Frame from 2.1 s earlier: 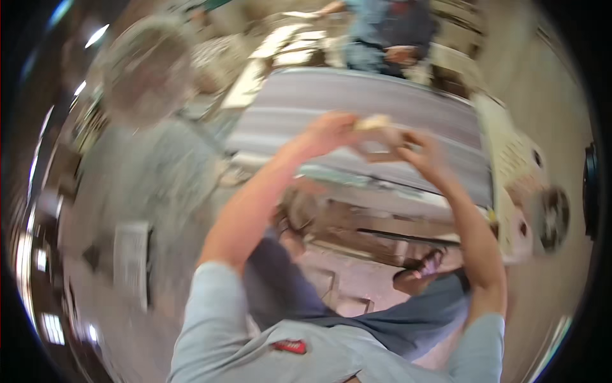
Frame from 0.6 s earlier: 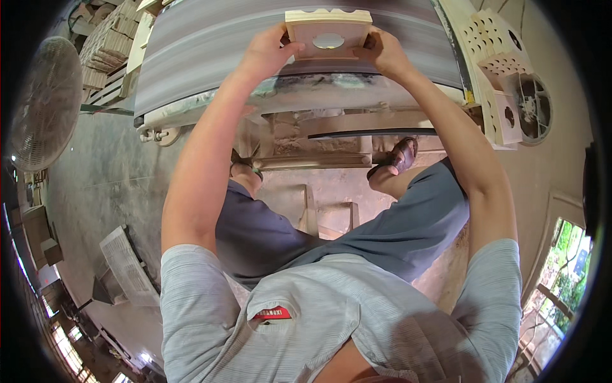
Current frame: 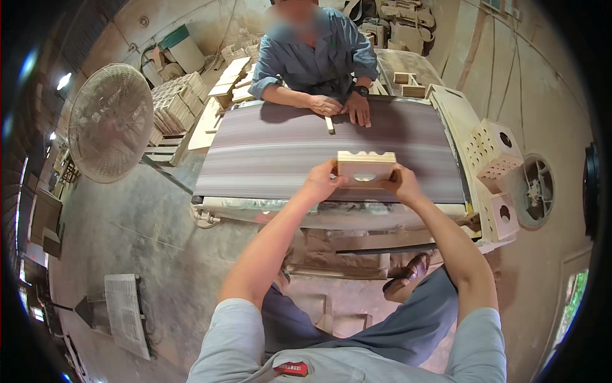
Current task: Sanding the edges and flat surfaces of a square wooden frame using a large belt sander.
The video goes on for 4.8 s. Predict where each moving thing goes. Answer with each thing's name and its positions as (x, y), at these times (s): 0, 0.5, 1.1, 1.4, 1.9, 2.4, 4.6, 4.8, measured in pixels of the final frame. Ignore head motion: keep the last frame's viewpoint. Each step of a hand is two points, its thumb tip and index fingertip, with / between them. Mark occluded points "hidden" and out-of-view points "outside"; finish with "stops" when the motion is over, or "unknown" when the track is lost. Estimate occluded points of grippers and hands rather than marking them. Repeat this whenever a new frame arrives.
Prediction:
square wooden frame with center cutout: (365, 169) (354, 168) (317, 160) (340, 178) (339, 192) (338, 189) (377, 167) (379, 170)
left hand: (345, 179)/(342, 164) (334, 176)/(332, 162) (299, 175)/(295, 160) (327, 191)/(316, 162) (301, 178)/(312, 171) (293, 175)/(311, 170) (355, 177)/(353, 164) (356, 178)/(355, 165)
right hand: (382, 182)/(383, 173) (370, 181)/(372, 171) (338, 176)/(339, 167) (369, 183)/(363, 190) (367, 194)/(362, 203) (366, 194)/(360, 201) (393, 182)/(394, 169) (393, 184)/(395, 172)

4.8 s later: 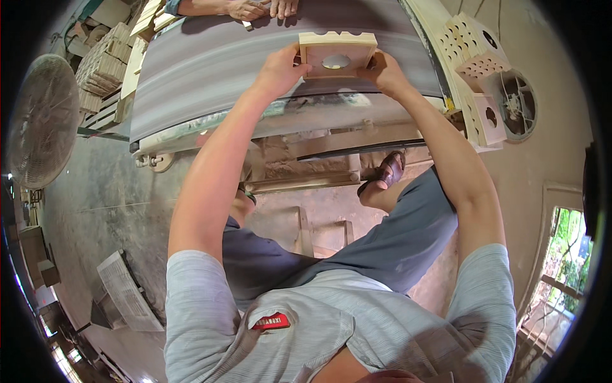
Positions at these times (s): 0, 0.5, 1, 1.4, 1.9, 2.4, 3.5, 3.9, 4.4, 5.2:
square wooden frame with center cutout: (337, 56) (308, 55) (311, 56) (326, 51) (247, 67) (257, 46) (277, 40) (288, 47) (330, 51) (293, 56)
left hand: (308, 65)/(305, 52) (282, 68)/(278, 54) (283, 70)/(277, 58) (299, 63)/(295, 49) (228, 86)/(224, 75) (234, 62)/(217, 42) (244, 61)/(245, 56) (268, 74)/(264, 63) (305, 66)/(299, 46) (270, 71)/(263, 58)
right hand: (357, 72)/(358, 58) (332, 71)/(333, 57) (335, 70)/(337, 57) (347, 68)/(349, 59) (278, 79)/(278, 65) (299, 47)/(297, 62) (303, 66)/(300, 69) (329, 49)/(330, 45) (353, 67)/(350, 52) (321, 70)/(319, 56)

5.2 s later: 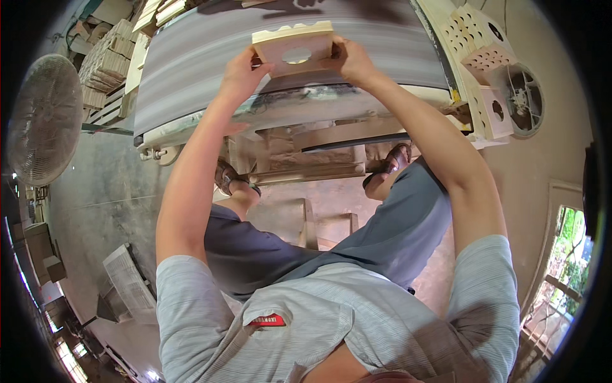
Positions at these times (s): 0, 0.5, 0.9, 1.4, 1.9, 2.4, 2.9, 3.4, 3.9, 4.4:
square wooden frame with center cutout: (295, 49) (358, 45) (302, 46) (242, 44) (259, 42) (266, 43) (287, 23) (319, 48) (335, 47) (277, 54)
left hand: (271, 65)/(264, 52) (330, 54)/(326, 37) (277, 60)/(272, 44) (220, 60)/(205, 42) (225, 46)/(220, 28) (194, 41)/(224, 29) (281, 59)/(277, 54) (293, 67)/(287, 51) (309, 65)/(302, 49) (259, 77)/(252, 64)
right hand: (323, 62)/(321, 49) (373, 60)/(375, 50) (328, 62)/(324, 43) (271, 59)/(270, 48) (303, 43)/(302, 57) (307, 50)/(304, 65) (317, 50)/(312, 46) (348, 63)/(346, 55) (360, 63)/(358, 52) (308, 65)/(304, 51)

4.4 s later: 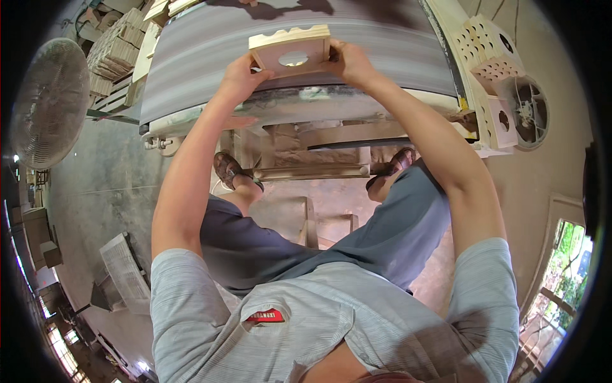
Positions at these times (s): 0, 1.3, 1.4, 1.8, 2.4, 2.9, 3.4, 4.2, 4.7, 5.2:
square wooden frame with center cutout: (291, 52) (275, 34) (297, 22) (283, 36) (281, 40) (296, 23) (306, 32) (346, 46) (292, 53) (367, 55)
left hand: (271, 74)/(265, 60) (240, 56)/(230, 42) (246, 49)/(239, 36) (280, 46)/(279, 39) (230, 31)/(270, 42) (294, 54)/(288, 39) (284, 66)/(280, 51) (320, 63)/(313, 47) (273, 72)/(268, 57) (339, 71)/(331, 56)
right hand: (320, 65)/(317, 51) (305, 54)/(304, 48) (326, 44)/(320, 48) (324, 53)/(313, 60) (320, 61)/(312, 73) (325, 56)/(316, 61) (348, 44)/(353, 30) (367, 64)/(366, 53) (322, 67)/(319, 52) (388, 67)/(388, 62)

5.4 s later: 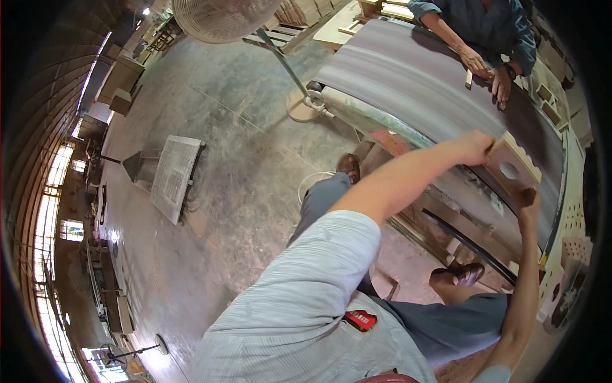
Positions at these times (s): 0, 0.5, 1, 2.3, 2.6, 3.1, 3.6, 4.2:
square wooden frame with center cutout: (512, 169) (458, 123) (502, 118) (516, 166) (504, 154) (494, 151) (516, 170) (468, 108)
left hand: (489, 165)/(491, 149) (439, 127)/(440, 112) (481, 144)/(477, 128) (495, 160)/(497, 144) (484, 150)/(484, 135) (472, 152)/(471, 136) (494, 164)/(495, 150) (443, 111)/(441, 94)
right hand: (517, 189)/(519, 182) (472, 154)/(477, 142) (501, 154)/(495, 149) (519, 186)/(522, 178) (507, 177)/(512, 168) (501, 173)/(507, 167) (517, 191)/(522, 183) (474, 138)/(477, 130)

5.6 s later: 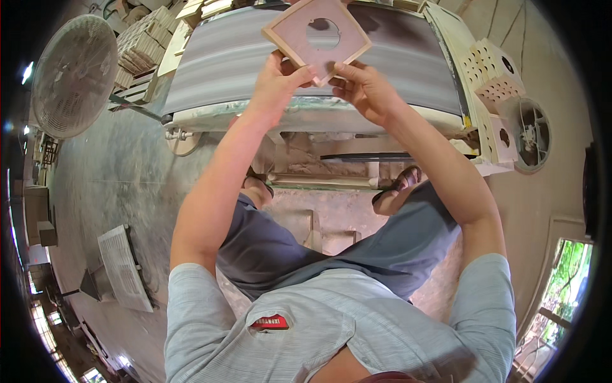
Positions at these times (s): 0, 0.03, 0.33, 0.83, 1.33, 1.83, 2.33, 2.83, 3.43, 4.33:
square wooden frame with center cutout: (318, 35) (320, 36) (340, 56) (370, 66) (314, 65) (369, 66) (291, 65) (299, 42) (315, 50) (327, 52)
left hand: (312, 66)/(301, 56) (311, 67)/(300, 56) (319, 79)/(311, 57) (343, 77)/(340, 62) (294, 80)/(291, 65) (342, 77)/(340, 60) (272, 82)/(270, 69) (271, 41)/(265, 34) (272, 55)/(280, 47) (278, 59)/(290, 42)
right hand: (341, 63)/(333, 62) (343, 62)/(337, 61) (366, 74)/(366, 64) (386, 86)/(386, 80) (340, 82)/(339, 75) (384, 87)/(383, 80) (317, 82)/(319, 73) (334, 48)/(333, 61) (346, 58)/(342, 64) (367, 48)/(352, 69)

